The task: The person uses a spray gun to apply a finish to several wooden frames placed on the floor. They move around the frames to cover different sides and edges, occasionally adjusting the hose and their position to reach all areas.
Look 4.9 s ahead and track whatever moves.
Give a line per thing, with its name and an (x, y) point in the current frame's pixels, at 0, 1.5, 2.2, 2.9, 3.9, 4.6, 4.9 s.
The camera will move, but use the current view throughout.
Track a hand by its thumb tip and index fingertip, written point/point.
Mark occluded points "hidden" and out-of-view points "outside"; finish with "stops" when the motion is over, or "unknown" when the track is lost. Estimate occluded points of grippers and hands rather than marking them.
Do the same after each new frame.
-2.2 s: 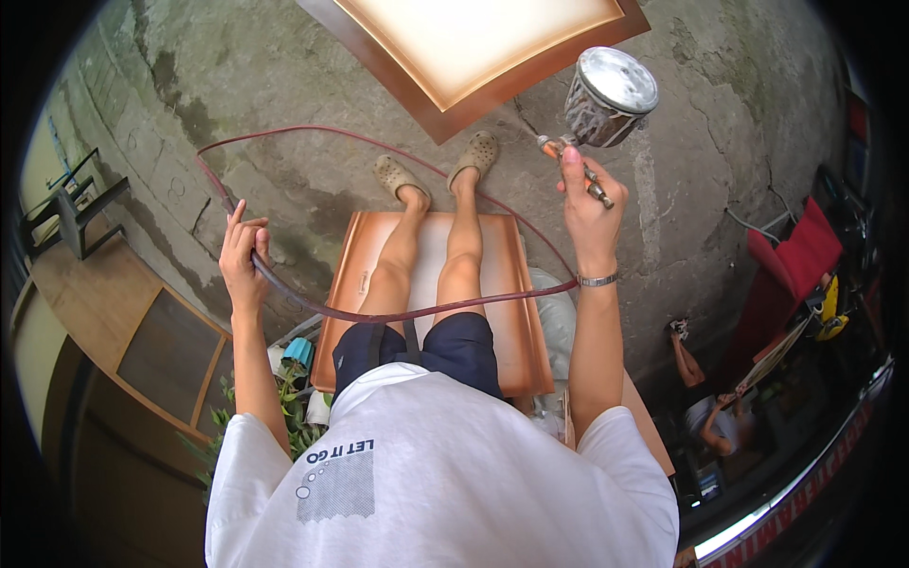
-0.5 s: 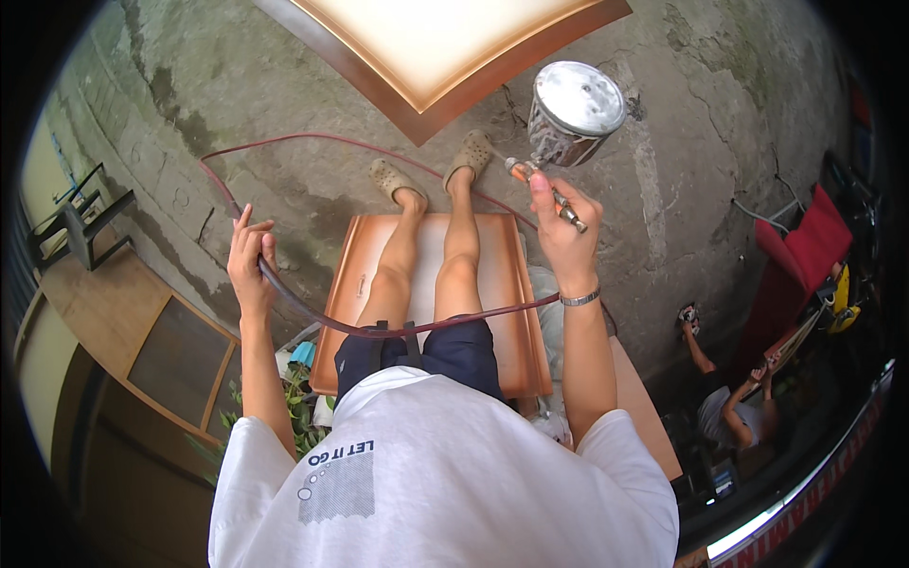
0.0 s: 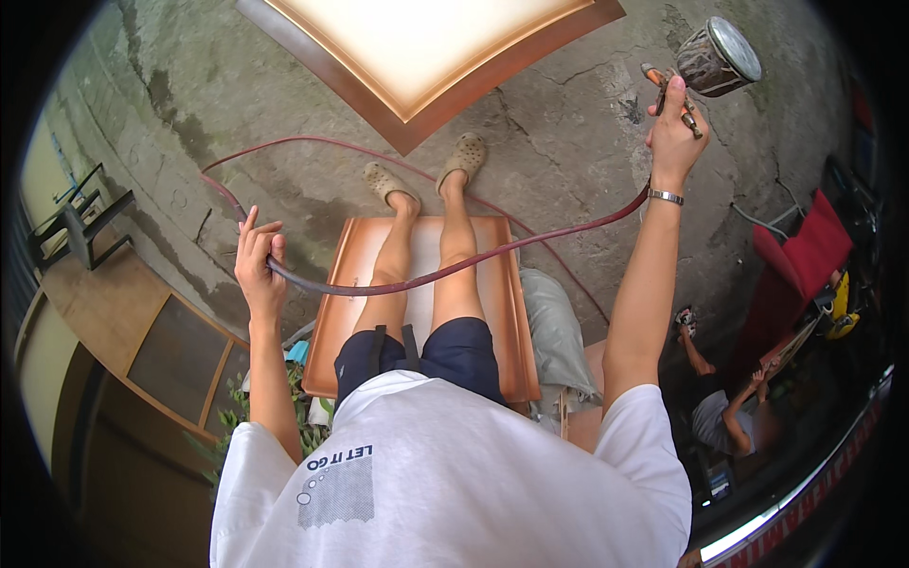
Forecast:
spray gun with metal paint cup: (696, 77) (650, 108) (649, 129) (527, 200) (690, 119) (539, 197) (640, 126)
red air hose: (447, 270) (425, 294) (421, 294) (387, 339) hidden (393, 337) (424, 300)
left hand: (279, 231)/(277, 234) (269, 227)/(268, 232) (268, 224)/(267, 230) (260, 238)/(261, 244) unknown
right hand: (675, 79)/(655, 87) (632, 120)/(616, 124) (631, 135)/(609, 136) (510, 224)/(504, 218) (670, 122)/(648, 122) (522, 223)/(517, 222) (619, 141)/(603, 145)

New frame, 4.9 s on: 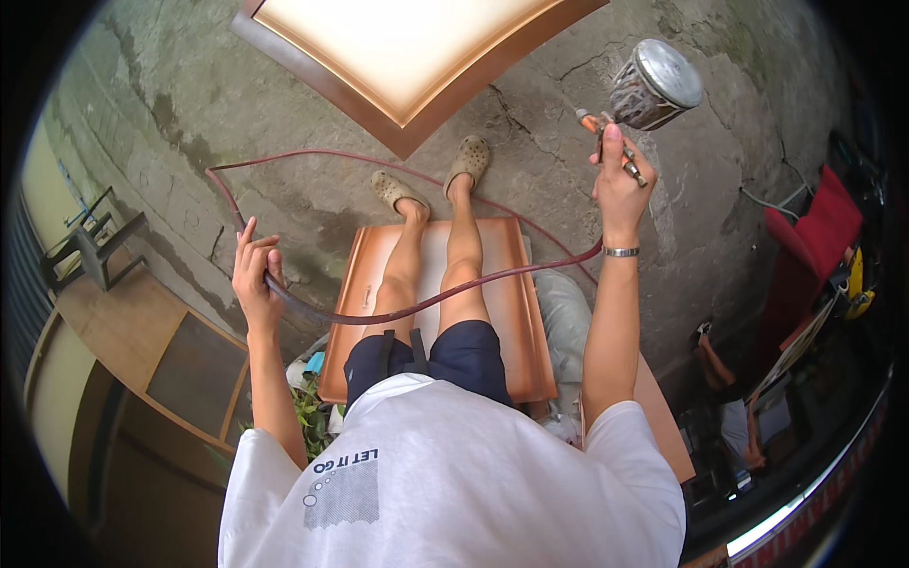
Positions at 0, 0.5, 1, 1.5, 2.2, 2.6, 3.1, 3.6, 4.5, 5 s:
spray gun with metal paint cup: (631, 109) (717, 66) (585, 121) (519, 141) (712, 61) (584, 142) (634, 116) (766, 156) hidden hidden
red air hose: (430, 301) (462, 239) (410, 323) (393, 347) (454, 246) (416, 325) (435, 307) (456, 274) (293, 246) (211, 153)
left hand: (274, 244)/(272, 253) (286, 235)/(283, 245) (262, 256)/(265, 264) (259, 262)/(262, 270) (282, 243)/(279, 250) (272, 242)/(272, 250) (283, 246)/(281, 253) (284, 288)/(276, 288) (130, 180)/(136, 176) (109, 76)/(116, 80)
right hand: (609, 126)/(596, 133) (692, 64)/(672, 70) (561, 145)/(554, 159) (499, 171)/(504, 176) (689, 59)/(668, 64) (562, 166)/(553, 175) (613, 137)/(600, 142) (749, 160)/(715, 136) unknown

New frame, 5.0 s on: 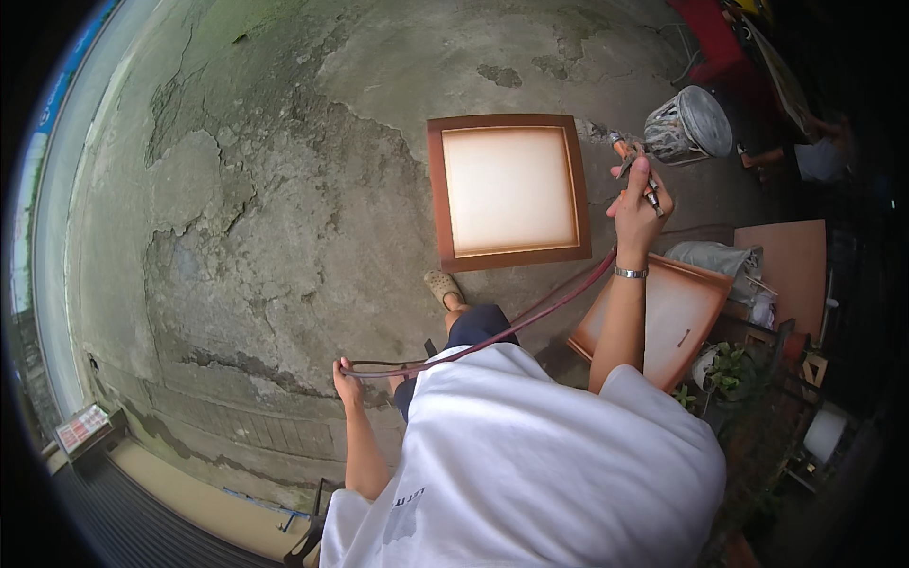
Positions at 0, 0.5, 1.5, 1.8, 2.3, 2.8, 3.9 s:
spray gun with metal paint cup: (663, 141) (560, 291) (449, 281) (339, 288) (206, 209) (201, 176) (338, 426)
red air hose: (490, 341) (375, 344) (313, 258) (276, 219) (252, 143) (248, 126) (302, 256)
left hand: (344, 356)/(346, 359) (263, 266)/(270, 283) (286, 160)/(291, 157) (292, 129)/(301, 125) (321, 84)/(329, 87) (317, 72)/(326, 72) (352, 138)/(354, 132)
right hand: (640, 157)/(624, 153) (519, 289)/(525, 272) (430, 250)/(440, 250) (333, 257)/(351, 265) (209, 184)/(229, 195) (209, 149)/(223, 167) (325, 397)/(347, 391)

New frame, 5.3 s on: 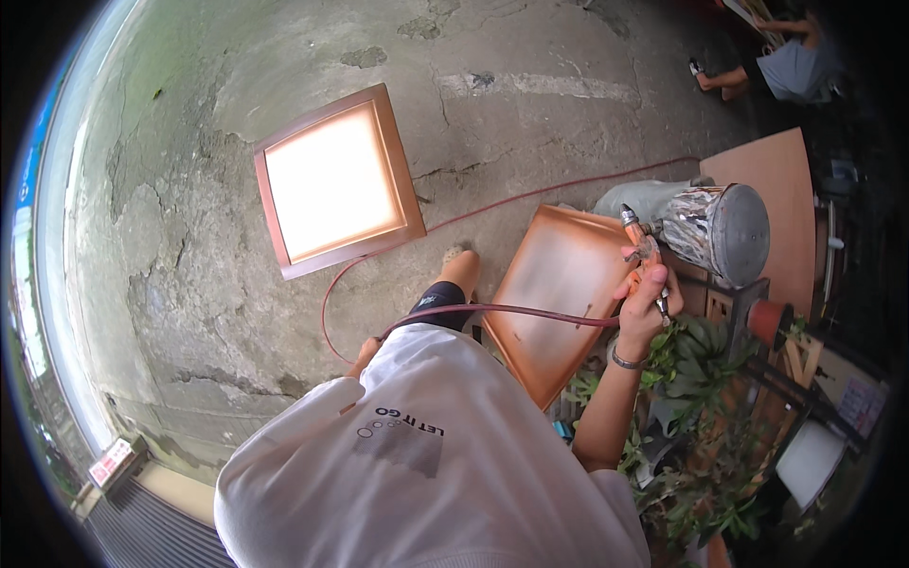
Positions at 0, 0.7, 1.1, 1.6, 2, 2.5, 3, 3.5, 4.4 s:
spray gun with metal paint cup: (679, 234) outside outside outside (453, 7) (459, 36) (465, 122) (477, 182) (475, 189)
red air hose: (490, 307) (557, 109) (526, 45) (546, 61) (531, 90) (506, 100) (506, 132) (511, 157) (515, 160)
left hand: (388, 334)/(381, 342) (488, 208)/(496, 230) (542, 142)/(552, 146) (582, 132)/(587, 133) (550, 155)/(553, 157) (508, 133)/(514, 143) (530, 141)/(535, 151) (535, 154)/(541, 163) (539, 160)/(546, 167)
right hand: (660, 259)/(633, 240) outside outside outside (469, 12)/(458, 20) (466, 44)/(452, 48) (481, 127)/(474, 131) (491, 187)/(485, 188) (489, 195)/(482, 195)

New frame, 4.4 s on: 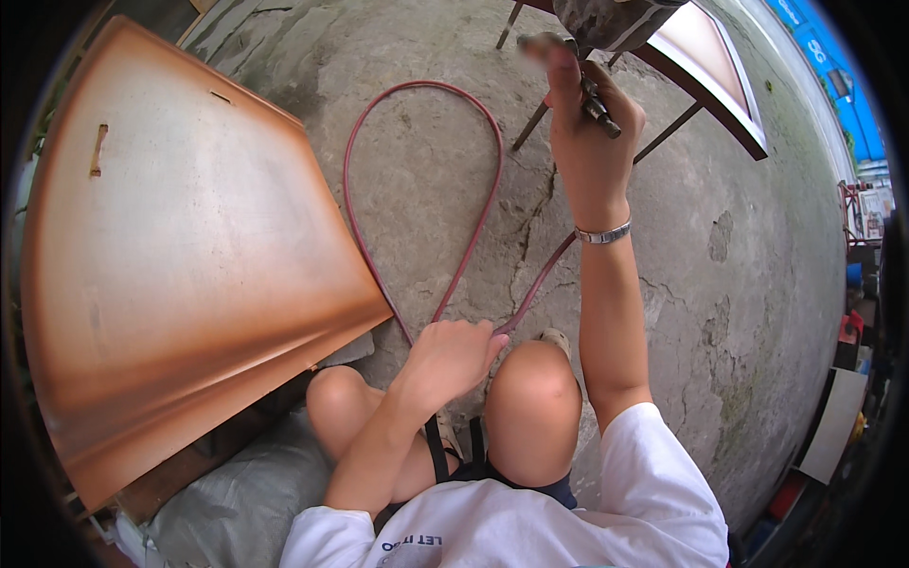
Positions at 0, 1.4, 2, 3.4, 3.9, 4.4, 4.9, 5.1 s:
spray gun with metal paint cup: (594, 31) (823, 274) (743, 156) (721, 123) (788, 213) (827, 280) (780, 183) (751, 141)
red air hose: (537, 284) (656, 343) (606, 313) (596, 313) (632, 339) (655, 343) (618, 314) (601, 306)
left hand: (507, 338)/(479, 346) (576, 340)/(546, 339) (548, 340)/(516, 342) (547, 345)/(516, 345) (565, 352)/(535, 349) (570, 345)/(540, 342) (552, 344)/(521, 342) (542, 343)/(511, 343)
right hand: (553, 56)/(549, 72) (807, 258)/(794, 253) (719, 164)/(701, 168) (688, 130)/(680, 150) (766, 214)/(752, 216) (816, 267)/(798, 259) (768, 188)/(730, 193) (733, 151)/(699, 165)

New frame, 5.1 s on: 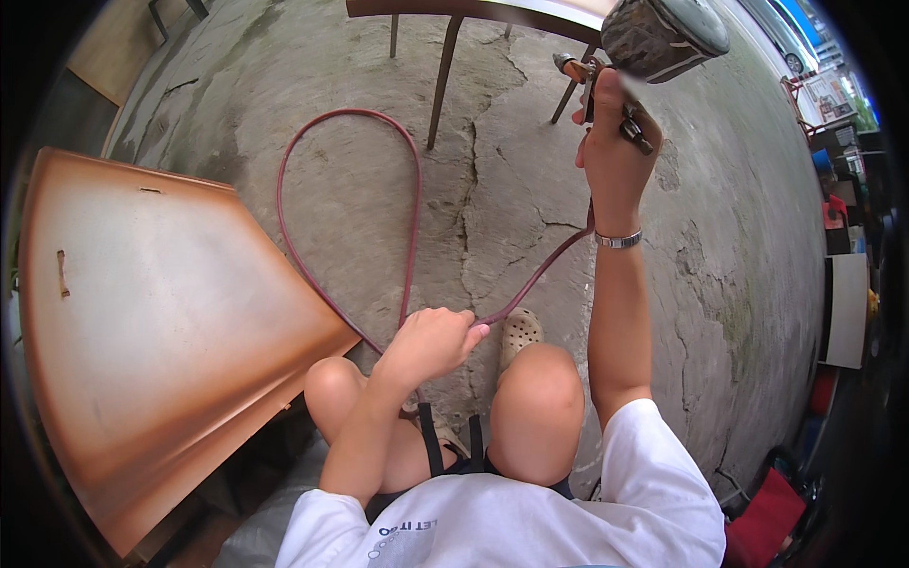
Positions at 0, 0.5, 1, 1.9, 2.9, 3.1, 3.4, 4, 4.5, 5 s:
spray gun with metal paint cup: (626, 55) (468, 8) (508, 8) (481, 4) (762, 148) (766, 152) (671, 80) (372, 35) (606, 59) (737, 141)
red air hose: (537, 274) (490, 271) (500, 278) (502, 272) (596, 304) (599, 300) (558, 277) (481, 277) (535, 283) (590, 300)
left hand: (487, 328)/(459, 335) (462, 332)/(437, 342) (473, 339)/(448, 345) (471, 336)/(448, 343) (516, 328)/(490, 330) (514, 325)/(487, 329) (495, 323)/(470, 328) (463, 322)/(439, 330) (486, 331)/(462, 335) (505, 330)/(481, 333)
right hand: (603, 74)/(581, 102) (431, 37)/(430, 49) (470, 34)/(480, 56) (443, 35)/(452, 45) (734, 139)/(723, 143) (741, 148)/(717, 148) (646, 92)/(622, 109) (342, 74)/(377, 93) (575, 79)/(571, 98) (713, 142)/(695, 156)

